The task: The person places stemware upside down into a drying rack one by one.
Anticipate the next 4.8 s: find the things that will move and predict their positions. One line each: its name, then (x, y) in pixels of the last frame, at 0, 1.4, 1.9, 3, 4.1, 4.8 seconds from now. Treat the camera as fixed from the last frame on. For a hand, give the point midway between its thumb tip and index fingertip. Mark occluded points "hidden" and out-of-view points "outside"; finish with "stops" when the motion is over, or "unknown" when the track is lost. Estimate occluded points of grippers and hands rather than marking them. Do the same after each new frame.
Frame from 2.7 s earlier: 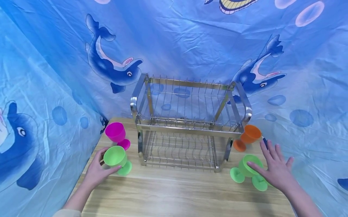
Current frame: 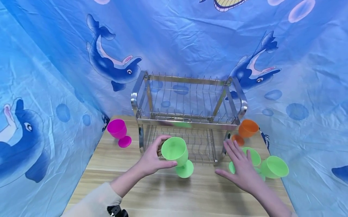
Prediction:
green plastic goblet: (177, 155) (183, 151) (184, 150) (185, 152) (185, 157) (184, 156)
left hand: (171, 151) (171, 148) (171, 148) (169, 150) (181, 159) (178, 159)
right hand: (219, 158) (190, 161) (192, 161) (196, 160) stops

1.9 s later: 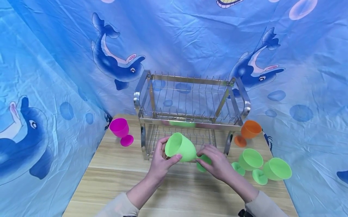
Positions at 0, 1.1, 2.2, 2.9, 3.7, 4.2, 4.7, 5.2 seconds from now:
left hand: (173, 147) (171, 149) (183, 159) (180, 159) (178, 158) (174, 159) (175, 159) (179, 160)
right hand: (194, 161) (198, 160) (199, 159) (199, 160) (197, 155) (208, 147) (208, 150) (203, 148)

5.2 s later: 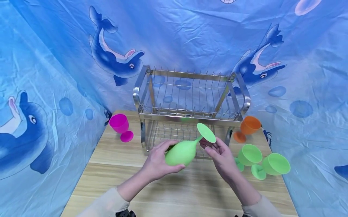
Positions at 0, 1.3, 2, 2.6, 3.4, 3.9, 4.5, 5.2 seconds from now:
green plastic goblet: (186, 149) (188, 160) (188, 162) (190, 162) (205, 151) (214, 115) (224, 73) (223, 77)
left hand: (179, 156) (182, 164) (182, 166) (183, 167) (165, 159) (150, 155) (141, 150) (132, 146)
right hand: (203, 144) (194, 147) (193, 148) (194, 148) (211, 136) (225, 98) (228, 57) (224, 63)

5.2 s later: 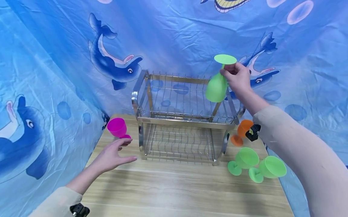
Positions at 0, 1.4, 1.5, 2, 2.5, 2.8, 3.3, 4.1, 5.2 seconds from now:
magenta plastic goblet: (119, 130) (119, 130) (119, 130) (119, 130) (119, 130) (120, 130) (120, 129) (117, 129) (121, 137)
left hand: (129, 150) (104, 131) (102, 129) (104, 125) (106, 125) (108, 125) (109, 125) (106, 124) (107, 131)
right hand: (220, 68) (237, 79) (239, 83) (242, 109) (240, 132) (232, 145) (225, 152) (216, 154) (195, 152)

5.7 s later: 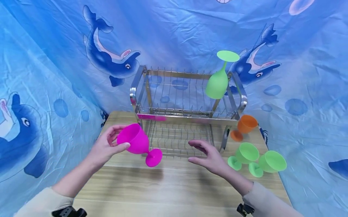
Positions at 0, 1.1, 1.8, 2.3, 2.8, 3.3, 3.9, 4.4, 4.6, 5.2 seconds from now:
magenta plastic goblet: (138, 142) (172, 146) (175, 147) (178, 150) (181, 151) stops
left hand: (123, 136) (157, 141) (160, 142) (161, 144) (173, 152) (171, 150) (170, 152) (168, 151) (166, 150) (165, 151)
right hand: (187, 152) (181, 159) (184, 159) (188, 159) (192, 154) (195, 153) (196, 155) (200, 148) (206, 145) (211, 150)

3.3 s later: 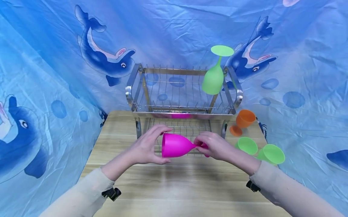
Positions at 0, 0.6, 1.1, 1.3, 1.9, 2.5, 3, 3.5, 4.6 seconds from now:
magenta plastic goblet: (181, 146) (181, 147) (180, 147) (178, 147) (179, 146) (185, 150) (187, 151) (186, 149) (192, 81)
left hand: (167, 147) (167, 149) (165, 148) (162, 148) (162, 149) (170, 153) (172, 155) (171, 154) (154, 152)
right hand: (192, 150) (193, 151) (196, 145) (203, 141) (208, 146) (202, 145) (204, 144) (203, 140) (202, 61)

